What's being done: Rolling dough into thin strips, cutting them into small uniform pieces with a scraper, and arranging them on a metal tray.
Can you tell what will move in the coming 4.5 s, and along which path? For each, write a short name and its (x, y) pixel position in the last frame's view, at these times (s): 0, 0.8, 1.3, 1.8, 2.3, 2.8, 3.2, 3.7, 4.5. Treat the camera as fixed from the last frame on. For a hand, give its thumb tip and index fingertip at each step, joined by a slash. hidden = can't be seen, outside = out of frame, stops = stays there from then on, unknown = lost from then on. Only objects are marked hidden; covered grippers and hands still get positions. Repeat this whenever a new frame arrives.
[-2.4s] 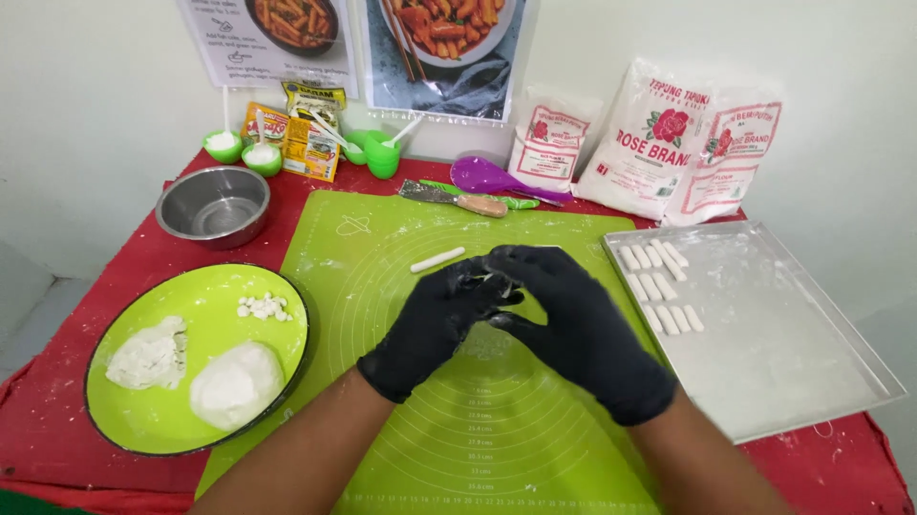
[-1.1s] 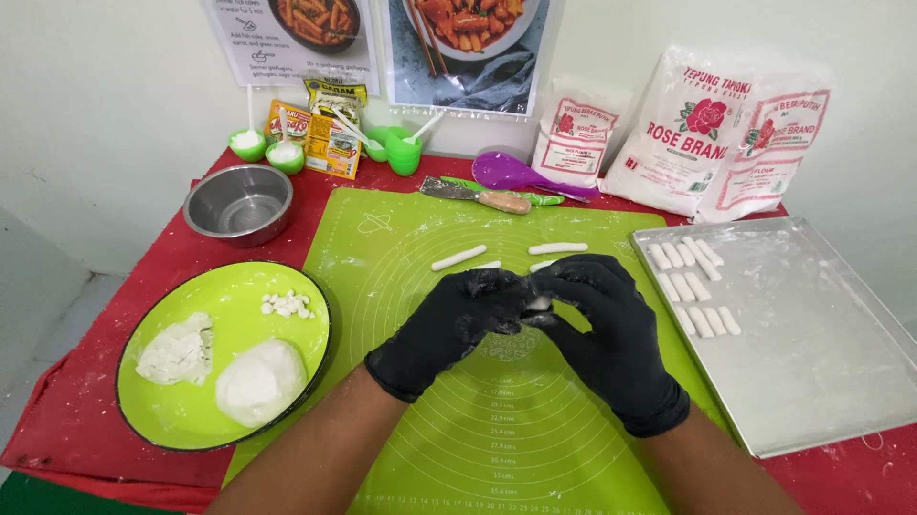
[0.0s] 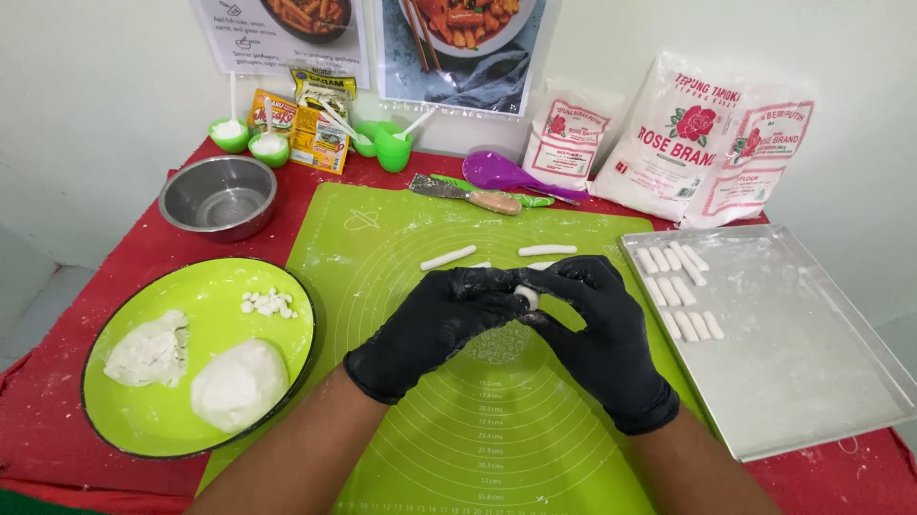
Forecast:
small white dough ball: (526, 296) (518, 285) (523, 291) (524, 293) (523, 298) (520, 304) (512, 335) (518, 324) (516, 326)
left hand: (516, 314)/(524, 274) (505, 311)/(513, 272) (510, 313)/(515, 270) (523, 308)/(525, 270) (525, 321)/(524, 278) (523, 297)/(526, 252) (515, 350)/(526, 276) (525, 338)/(533, 266) (522, 335)/(525, 272)
right hand: (522, 310)/(531, 274) (534, 302)/(532, 282) (530, 306)/(533, 274) (519, 311)/(535, 276) (515, 321)/(529, 272) (517, 310)/(513, 284) (511, 350)/(492, 317) (510, 339)/(502, 307) (514, 334)/(498, 305)

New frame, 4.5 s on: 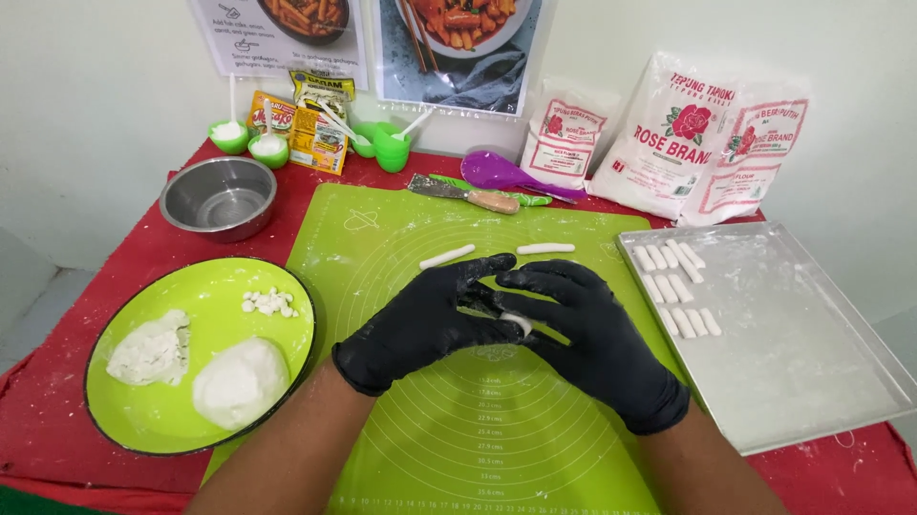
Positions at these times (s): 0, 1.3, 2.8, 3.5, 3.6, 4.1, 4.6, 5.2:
small white dough ball: (516, 323) (528, 281) (494, 335) (502, 353) (507, 356) (531, 373) (521, 367) (520, 367)
left hand: (521, 332)/(525, 269) (513, 291)/(517, 268) (475, 231)/(463, 199) (503, 433)/(455, 346) (504, 436)/(452, 344) (508, 438)/(453, 343) (506, 441)/(451, 340) (502, 439)/(471, 346)
right hand: (514, 331)/(497, 302) (534, 303)/(540, 269) (512, 333)/(496, 310) (509, 359)/(480, 338) (521, 370)/(481, 350) (533, 391)/(511, 352) (516, 386)/(520, 354) (597, 252)/(601, 251)

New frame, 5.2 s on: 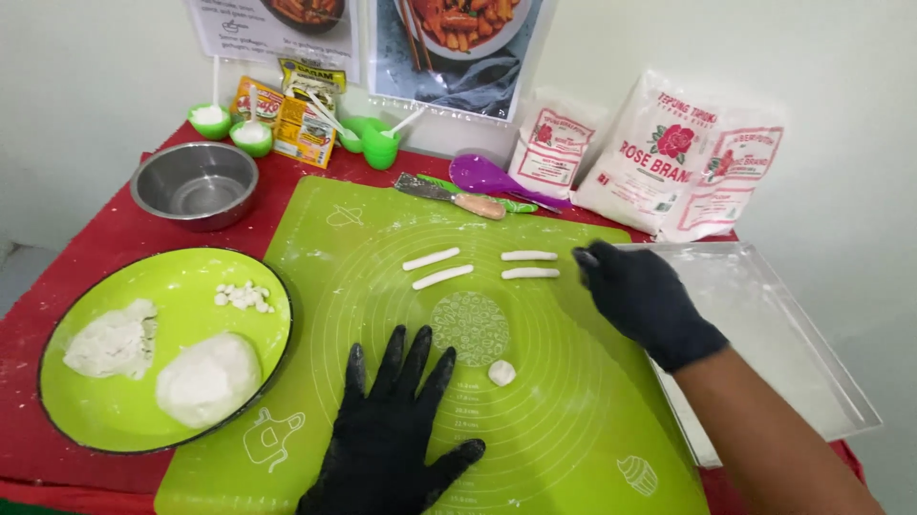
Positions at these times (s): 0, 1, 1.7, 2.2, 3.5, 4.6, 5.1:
metal scraper with wooden handle: (451, 196) (490, 151) (481, 183) (477, 194) (485, 182) (419, 213) (417, 213)
right hand: (581, 263)/(585, 261) (503, 134)/(502, 112) (468, 186)/(479, 192) (464, 196)/(480, 200) (471, 186)/(483, 194) (404, 215)/(424, 230) (401, 216)/(423, 231)

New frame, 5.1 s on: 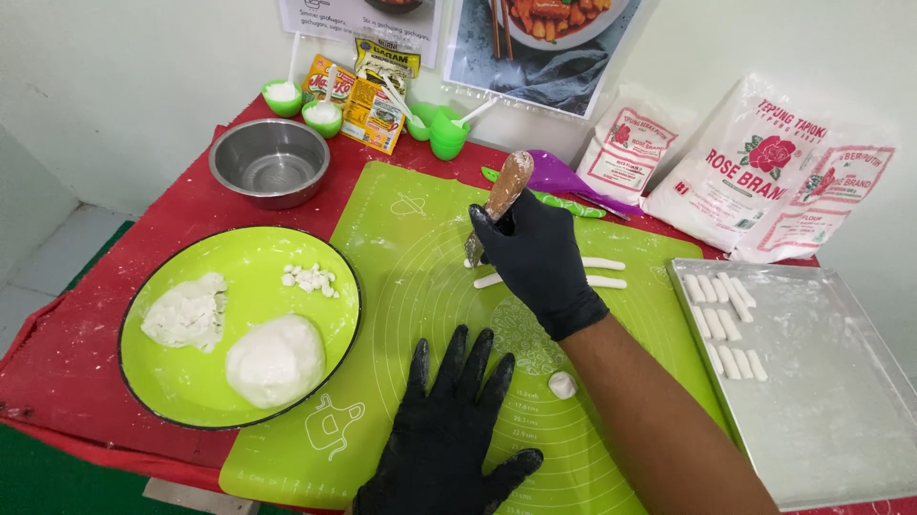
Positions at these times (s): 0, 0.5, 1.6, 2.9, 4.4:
metal scraper with wooden handle: (496, 209) (492, 212) (573, 157) (570, 228) (528, 241)
tiny white dough trimming: (467, 263) (466, 264) (446, 257) stops
right hand: (476, 210)/(495, 227) (473, 214)/(492, 229) (550, 160)/(559, 173) (551, 230)/(567, 241) (511, 250)/(517, 245)

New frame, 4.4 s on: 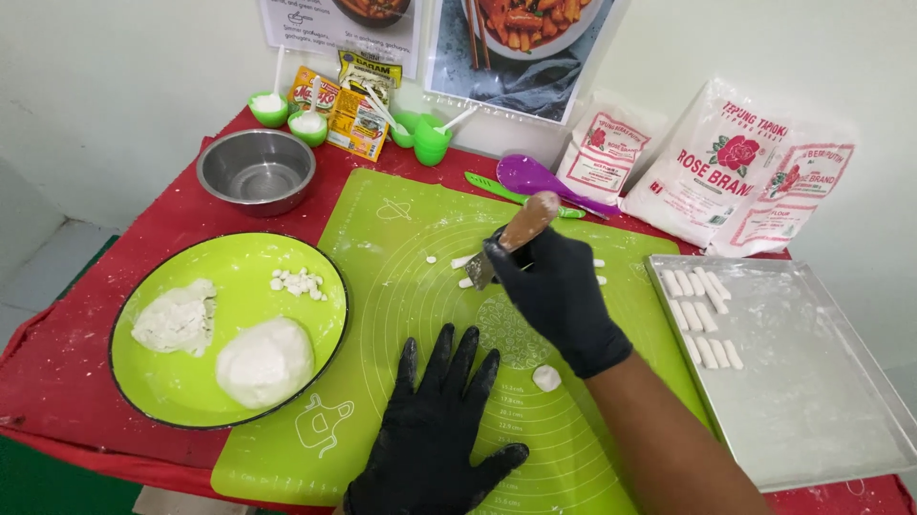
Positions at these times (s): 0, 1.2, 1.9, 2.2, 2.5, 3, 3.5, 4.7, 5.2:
metal scraper with wooden handle: (509, 240) (481, 235) (477, 257) (472, 242) (505, 213) (562, 216) (549, 217) (615, 372) (621, 375)
tiny white dough trimming: (464, 283) (459, 284) (424, 270) (435, 225) (439, 214) stops
right hand: (492, 250)/(498, 245) (465, 246)/(488, 261) (456, 272)/(457, 267) (465, 256)/(464, 257) (488, 222)/(490, 225) (560, 229)/(559, 219) (549, 208)/(544, 221) (617, 382)/(613, 365) (541, 252)/(523, 228)

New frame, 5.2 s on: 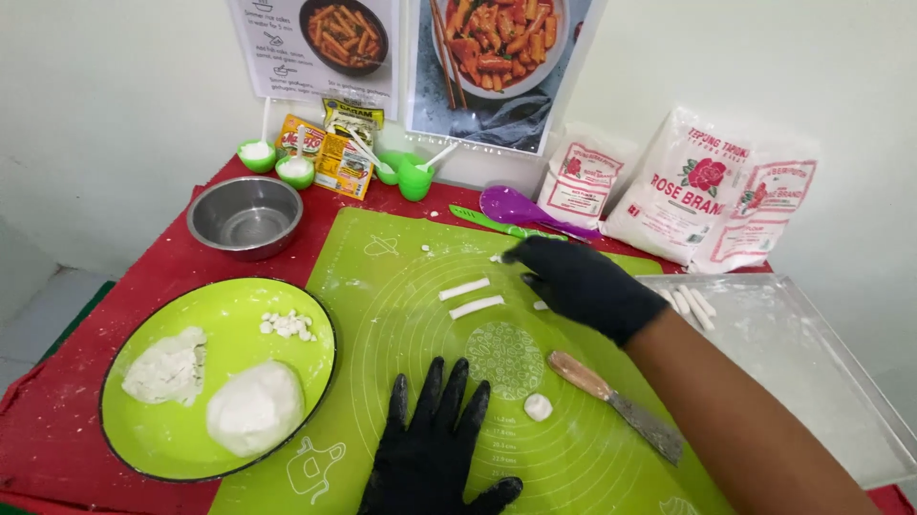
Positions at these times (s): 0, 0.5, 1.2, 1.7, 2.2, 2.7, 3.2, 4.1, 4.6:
left hand: (518, 480)/(487, 381) (522, 476)/(481, 379) (507, 448)/(480, 381) (466, 417)/(478, 385) (466, 419)/(479, 385) (518, 482)/(484, 385) (519, 480)/(482, 383) unknown
right hand: (524, 280)/(506, 257) (499, 265)/(485, 263) (428, 249)/(413, 250) (437, 208)/(431, 205) (438, 211)/(431, 212) (496, 228)/(485, 227) (489, 254)/(479, 255) (285, 310)/(265, 283) (294, 277)/(286, 262)

